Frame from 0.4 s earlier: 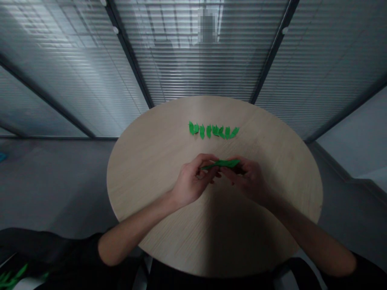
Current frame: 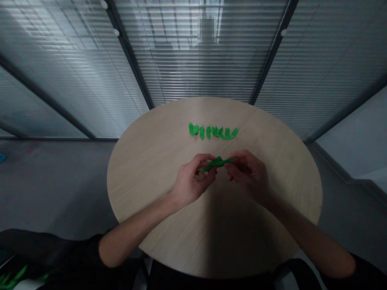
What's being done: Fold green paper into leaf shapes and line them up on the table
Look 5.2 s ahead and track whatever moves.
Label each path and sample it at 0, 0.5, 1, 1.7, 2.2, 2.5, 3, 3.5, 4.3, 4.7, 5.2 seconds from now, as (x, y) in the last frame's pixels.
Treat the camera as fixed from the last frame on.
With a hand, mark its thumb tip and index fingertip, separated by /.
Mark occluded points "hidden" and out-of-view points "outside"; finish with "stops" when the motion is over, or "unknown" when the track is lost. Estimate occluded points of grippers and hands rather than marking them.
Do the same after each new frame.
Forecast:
folded green paper: (216, 164) (214, 171) (209, 172) (205, 170) stops
left hand: (215, 172)/(215, 161) (217, 178)/(220, 170) (219, 176)/(217, 169) (218, 172)/(213, 169) stops
right hand: (225, 165)/(228, 161) (225, 172)/(227, 169) (223, 173)/(226, 171) (221, 174)/(224, 172) (223, 170)/(224, 170) (222, 171)/(223, 170) (222, 171)/(226, 172) (222, 171)/(226, 168) (221, 172)/(225, 169) (219, 173)/(225, 167) (219, 173)/(219, 175)

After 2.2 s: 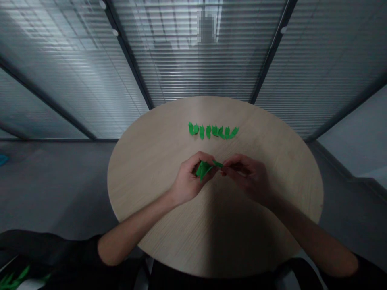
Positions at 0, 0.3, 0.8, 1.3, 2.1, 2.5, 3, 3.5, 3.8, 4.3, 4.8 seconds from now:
right hand: (223, 169)/(224, 169) (222, 170)/(223, 170) (222, 171)/(226, 172) (222, 171)/(226, 167) (220, 171)/(225, 168) (219, 172)/(225, 166) (219, 172)/(219, 175) (221, 170)/(222, 172) (221, 168)/(222, 171) (217, 173)/(218, 174) (218, 169)/(217, 174)

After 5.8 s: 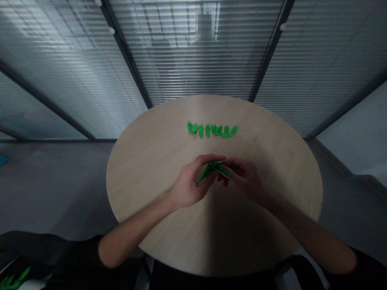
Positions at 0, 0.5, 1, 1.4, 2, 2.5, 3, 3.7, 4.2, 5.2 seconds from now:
left hand: (216, 173)/(223, 159) (217, 175)/(224, 159) (217, 175)/(223, 157) (220, 175)/(214, 162) (221, 174)/(218, 169) (221, 175)/(219, 167) (217, 169)/(216, 168) (217, 175)/(218, 163) stops
right hand: (218, 169)/(217, 172) (221, 168)/(221, 172) (222, 166)/(222, 171) (222, 165)/(225, 172) (221, 168)/(224, 174) (221, 167)/(225, 174) (221, 168)/(225, 176) (223, 165)/(223, 171) stops

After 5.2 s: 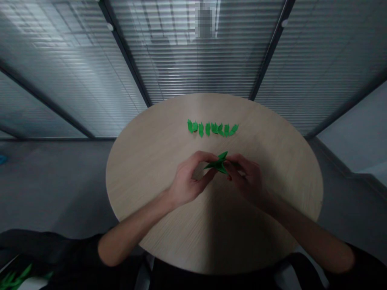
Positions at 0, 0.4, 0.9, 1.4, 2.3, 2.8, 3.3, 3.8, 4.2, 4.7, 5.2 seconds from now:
folded green paper: (220, 164) (221, 163) (217, 155) (217, 155) (223, 161) (220, 165) (220, 166) (223, 165) (223, 161) (222, 157) (223, 158)
left hand: (216, 170)/(217, 162) (217, 171)/(218, 163) (206, 162)/(208, 157) (215, 168)/(211, 155) (212, 168)/(214, 160) (211, 167)/(215, 162) (212, 168)/(213, 170) (221, 177)/(220, 171) (219, 173)/(215, 169) (213, 167)/(215, 165) (213, 165)/(212, 166)
right hand: (223, 165)/(223, 167) (223, 165)/(224, 169) (223, 162)/(219, 160) (220, 165)/(218, 159) (229, 166)/(227, 151) (231, 161)/(224, 157) (223, 173)/(223, 164) (223, 169)/(226, 167) (228, 173)/(227, 164) (229, 164)/(228, 159) (229, 165)/(227, 163)

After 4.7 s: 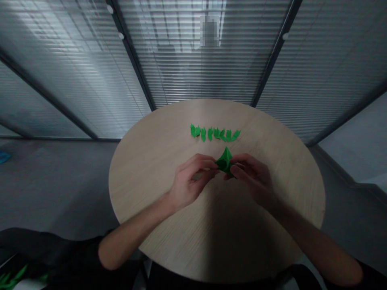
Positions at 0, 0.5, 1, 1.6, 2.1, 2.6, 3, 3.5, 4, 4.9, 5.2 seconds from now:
folded green paper: (224, 162) (225, 163) (225, 167) (222, 169) (224, 168) (221, 165) stops
left hand: (216, 172)/(217, 170) (215, 170)/(214, 170) (214, 175)/(217, 174) (213, 174)/(216, 173) (213, 175)/(217, 171) (219, 169)/(213, 156) (218, 170)/(217, 158) (220, 167)/(216, 166) (227, 180)/(222, 168) (220, 166)/(214, 159) (220, 167)/(213, 163)
right hand: (231, 169)/(230, 165) (231, 171)/(229, 169) (230, 173)/(226, 164) (225, 174)/(222, 171) (227, 171)/(225, 167) (228, 170)/(228, 161) (224, 167)/(221, 166) (226, 166)/(227, 169) (224, 167)/(228, 168) (222, 170)/(227, 158) (220, 171)/(227, 163)

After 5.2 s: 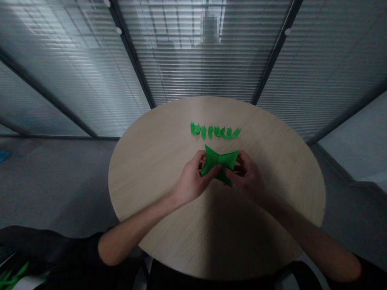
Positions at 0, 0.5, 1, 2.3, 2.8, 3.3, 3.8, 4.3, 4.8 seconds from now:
folded green paper: (219, 163) (221, 164) (219, 159) (225, 166) (225, 169) stops
left hand: (220, 165)/(214, 161) (219, 161)/(214, 162) (212, 153)/(204, 154) (213, 172)/(214, 172) (215, 174)/(215, 170) (216, 174)/(218, 171) (217, 174)/(222, 170) (216, 176)/(224, 172) (216, 176)/(223, 173)
right hand: (220, 169)/(228, 161) (223, 167)/(233, 153) (231, 166)/(233, 160) (232, 171)/(231, 170) (228, 174)/(227, 173) (229, 173)/(225, 172) (226, 172)/(223, 171) stops

